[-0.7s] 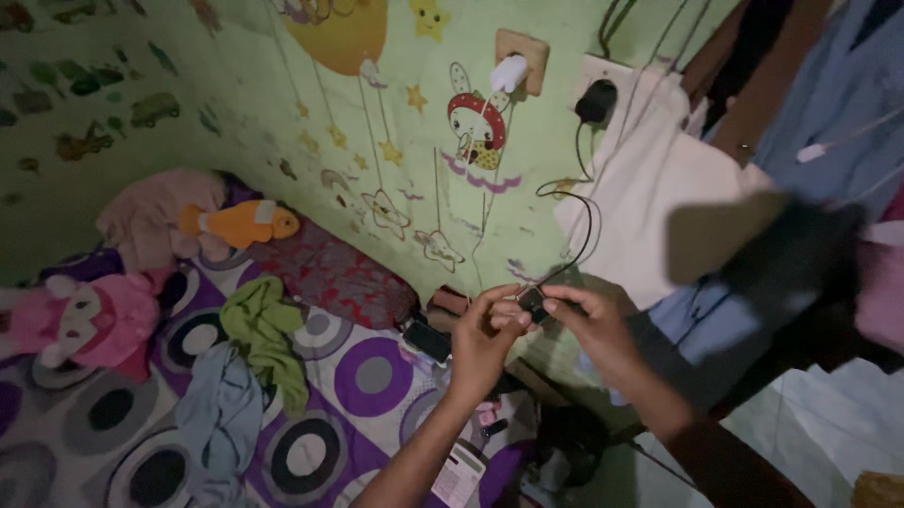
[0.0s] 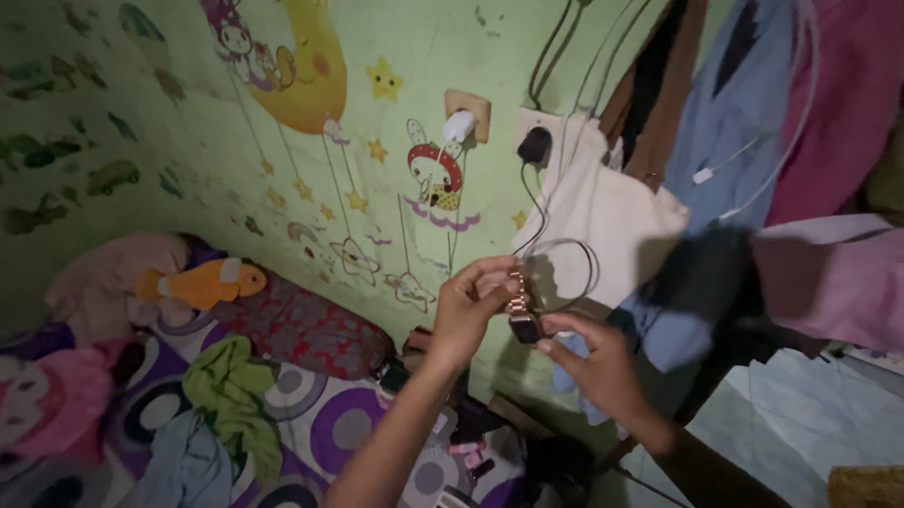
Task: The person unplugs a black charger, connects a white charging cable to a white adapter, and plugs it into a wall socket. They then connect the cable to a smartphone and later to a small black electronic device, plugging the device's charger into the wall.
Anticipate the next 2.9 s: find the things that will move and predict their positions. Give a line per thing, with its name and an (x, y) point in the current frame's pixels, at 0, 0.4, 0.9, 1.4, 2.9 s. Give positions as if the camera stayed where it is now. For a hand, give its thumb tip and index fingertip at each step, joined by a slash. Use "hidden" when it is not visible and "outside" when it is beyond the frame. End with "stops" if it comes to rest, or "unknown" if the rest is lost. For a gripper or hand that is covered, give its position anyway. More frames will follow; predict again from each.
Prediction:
smartwatch with rose-gold band: (524, 323) (566, 225) (668, 84) (630, 22) (604, 39)
black charging cable: (579, 247) (613, 262) (679, 207) (549, 224) (520, 211)
left hand: (512, 284)/(514, 263) (593, 180)/(606, 156) (675, 18)/outside outside (539, 53)/(545, 48)
right hand: (543, 346)/(543, 323) (638, 188)/(639, 164) outside outside outside

